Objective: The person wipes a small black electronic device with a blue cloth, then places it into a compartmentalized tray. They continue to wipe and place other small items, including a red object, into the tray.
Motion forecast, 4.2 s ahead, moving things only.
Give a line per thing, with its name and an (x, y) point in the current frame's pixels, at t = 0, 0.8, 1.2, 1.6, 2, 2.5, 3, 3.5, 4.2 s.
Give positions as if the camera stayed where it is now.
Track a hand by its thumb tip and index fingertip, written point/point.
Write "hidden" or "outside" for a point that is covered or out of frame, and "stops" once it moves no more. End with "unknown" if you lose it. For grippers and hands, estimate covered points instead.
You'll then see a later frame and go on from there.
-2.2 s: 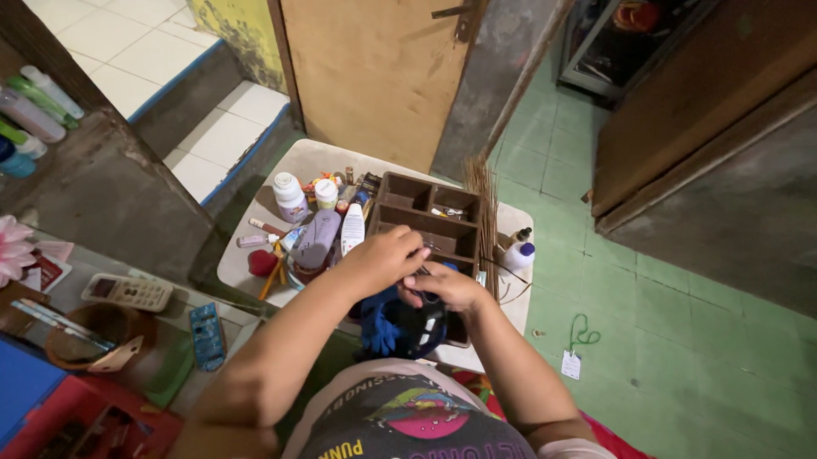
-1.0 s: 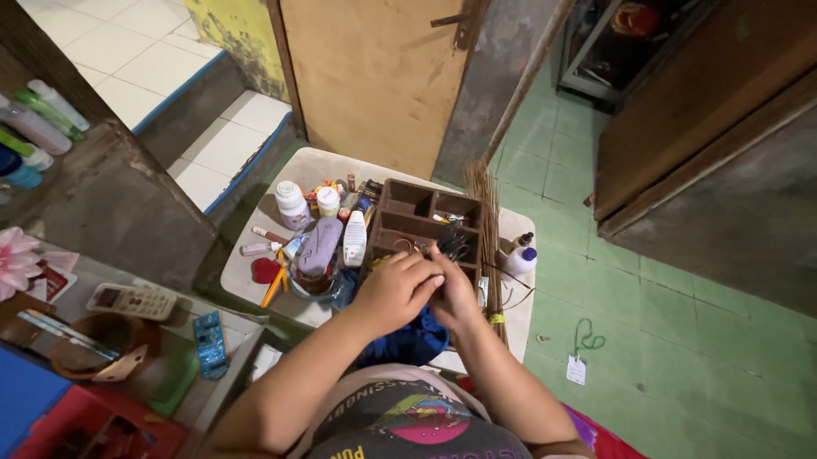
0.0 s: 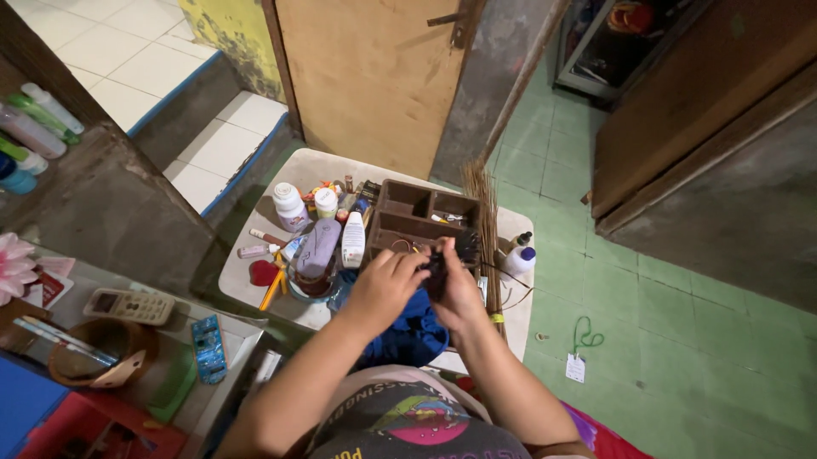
left hand: (431, 275)/(426, 266) (434, 282)/(433, 267) (434, 278)/(432, 267) (435, 279)/(434, 271) (431, 285)/(429, 283) (431, 290)/(433, 278) (433, 284)/(430, 278) (431, 272)/(428, 263) (424, 256)/(423, 238)
right hand: (453, 240)/(437, 250) (471, 240)/(451, 244) (469, 243)/(450, 247) (466, 245)/(449, 250) (458, 249)/(439, 257) (452, 246)/(426, 252) (438, 246)/(419, 261) (447, 255)/(424, 269) (455, 258)/(421, 278)

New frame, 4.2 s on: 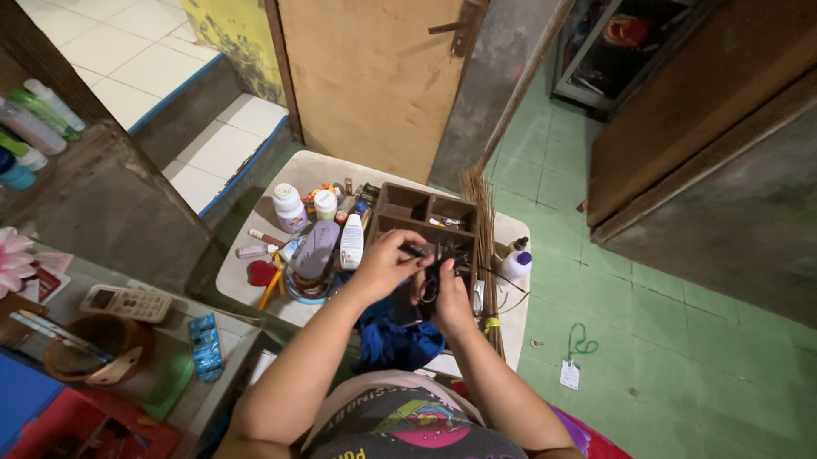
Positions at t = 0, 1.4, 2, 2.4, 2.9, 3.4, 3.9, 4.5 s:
black power adapter with cable: (431, 268) (426, 271) (428, 268) (430, 266) (433, 266) (427, 252) (428, 252) (415, 248)
left hand: (422, 255)/(421, 237) (431, 300)/(426, 279) (432, 290)/(430, 283) (439, 290)/(423, 290) (433, 264)/(432, 280) (424, 269)/(419, 274) (427, 270)/(409, 250) (417, 262)/(399, 243)
right hand: (452, 258)/(418, 277) (426, 253)/(406, 262) (421, 246)/(409, 265) (429, 253)/(416, 257) (429, 255)/(416, 256) (434, 263)/(429, 258) (430, 266)/(429, 265) (416, 281)/(417, 280)

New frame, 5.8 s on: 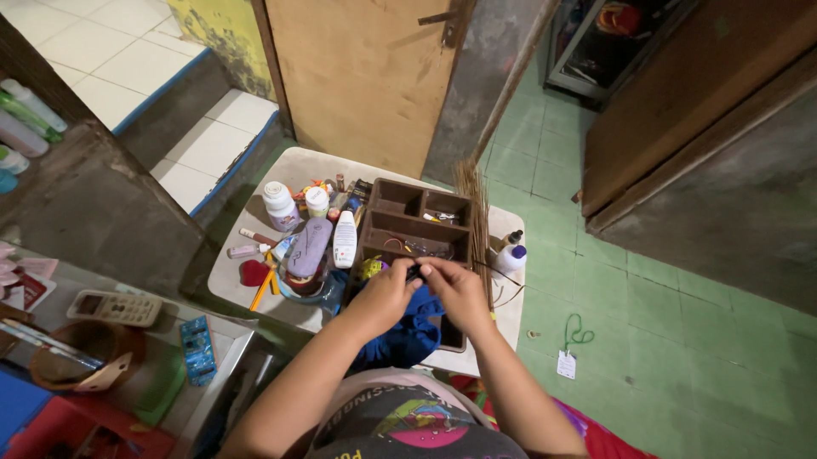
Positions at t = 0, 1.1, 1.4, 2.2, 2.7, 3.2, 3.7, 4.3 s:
black power adapter with cable: (414, 273) (426, 294) (407, 256) (335, 241) (331, 248) (317, 248) stops
left hand: (421, 282)/(411, 264) (420, 299)/(415, 279) (399, 262)/(396, 243) (345, 265)/(315, 228) (327, 254)/(314, 244) (322, 246)/(307, 235) (364, 261)/(354, 248) (389, 303)/(383, 286)
right hand: (425, 267)/(420, 265) (445, 272)/(424, 278) (409, 261)/(406, 270) (342, 206)/(337, 217) (342, 213)/(352, 216) (355, 247)/(355, 238) (469, 261)/(472, 254) (427, 199)/(431, 211)

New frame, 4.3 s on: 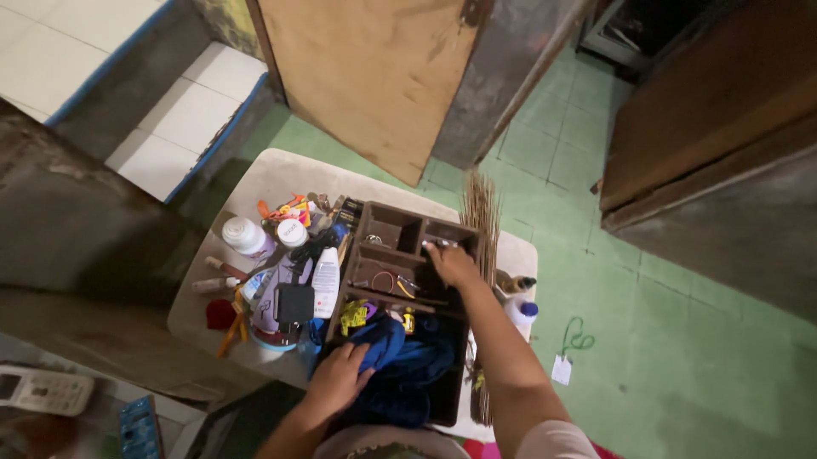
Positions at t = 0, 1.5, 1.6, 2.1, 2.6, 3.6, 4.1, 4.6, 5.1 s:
small yellow and white item: (430, 245) (456, 360) (481, 362) hidden hidden hidden hidden hidden hidden
small crumpled white tube: (446, 242) (446, 242) (446, 242) (446, 242) (446, 242) (447, 241) (500, 323) hidden hidden
left hand: (373, 369)/(369, 345) (364, 383)/(361, 354) (364, 382)/(362, 363) (385, 393)/(383, 372) (380, 376)/(378, 371) (372, 369)/(368, 356) (374, 365)/(369, 348) (377, 364)/(370, 348) (373, 372)/(369, 359)
right hand: (426, 243)/(431, 249) (458, 374)/(456, 340) (483, 372)/(489, 340) (530, 361)/(542, 351) (451, 258)/(452, 257) (457, 243)/(451, 241) (505, 330)/(509, 322) (517, 325)/(513, 316) (461, 254)/(456, 255)

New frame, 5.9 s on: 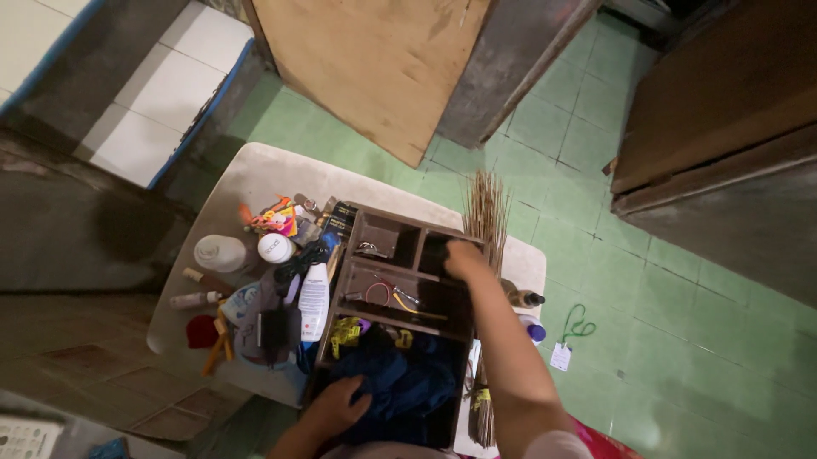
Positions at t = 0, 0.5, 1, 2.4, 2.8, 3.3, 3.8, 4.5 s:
blue cloth: (396, 382) (395, 380) (389, 381) outside stops
small metal rings: (369, 249) (370, 247) (371, 246) (315, 408) (250, 373) hidden hidden hidden
silver coin: hidden hidden hidden hidden (364, 423) (377, 408) (367, 407) hidden
left hand: (371, 396)/(364, 376) (367, 398)/(361, 378) (357, 396)/(358, 376) (325, 370)/(320, 359) (232, 363)/(220, 358) (248, 365)/(232, 351) (259, 381)/(224, 367) (324, 456)/(317, 433)
right hand: (448, 261)/(448, 255) (380, 251)/(370, 241) (371, 238)/(367, 236) (325, 431)/(319, 414) (392, 382)/(352, 374) (395, 377)/(367, 359) (398, 373)/(361, 359) (332, 378)/(297, 368)

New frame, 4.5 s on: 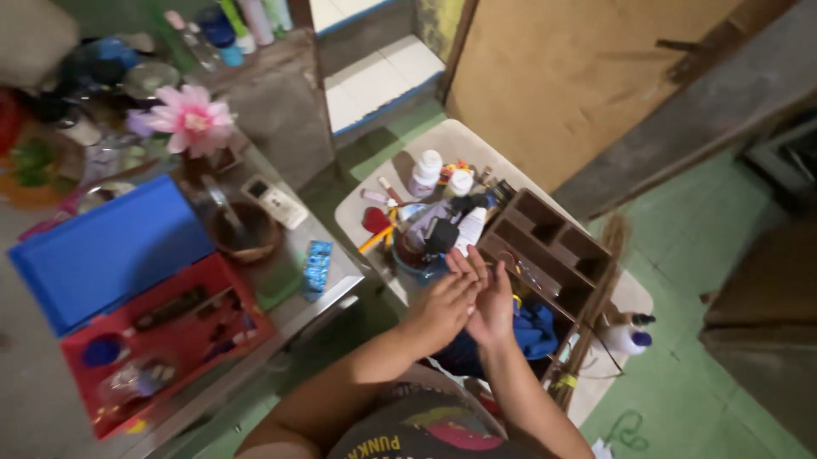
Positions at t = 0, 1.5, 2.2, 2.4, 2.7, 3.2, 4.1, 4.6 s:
blue cloth: (523, 331) (523, 331) (538, 325) (522, 327) (513, 320) (492, 314) (317, 338) (284, 351)
bunch of thin hair clips and red band: (521, 270) (521, 270) (521, 270) (522, 269) (527, 268) (492, 268) (404, 265) (310, 215)
left hand: (478, 306)/(485, 284) (369, 247)/(376, 234) (482, 332)/(489, 329) (461, 337)/(467, 330) (450, 330)/(463, 320) (464, 295)/(462, 277) (306, 277)/(305, 263) (308, 301)/(309, 283)
right hand: (500, 261)/(470, 249) (528, 298)/(526, 289) (542, 284)/(542, 282) (532, 277)/(534, 279) (539, 278)/(540, 279) (483, 323)/(478, 310) (431, 259)/(420, 250) (321, 228)/(318, 218)

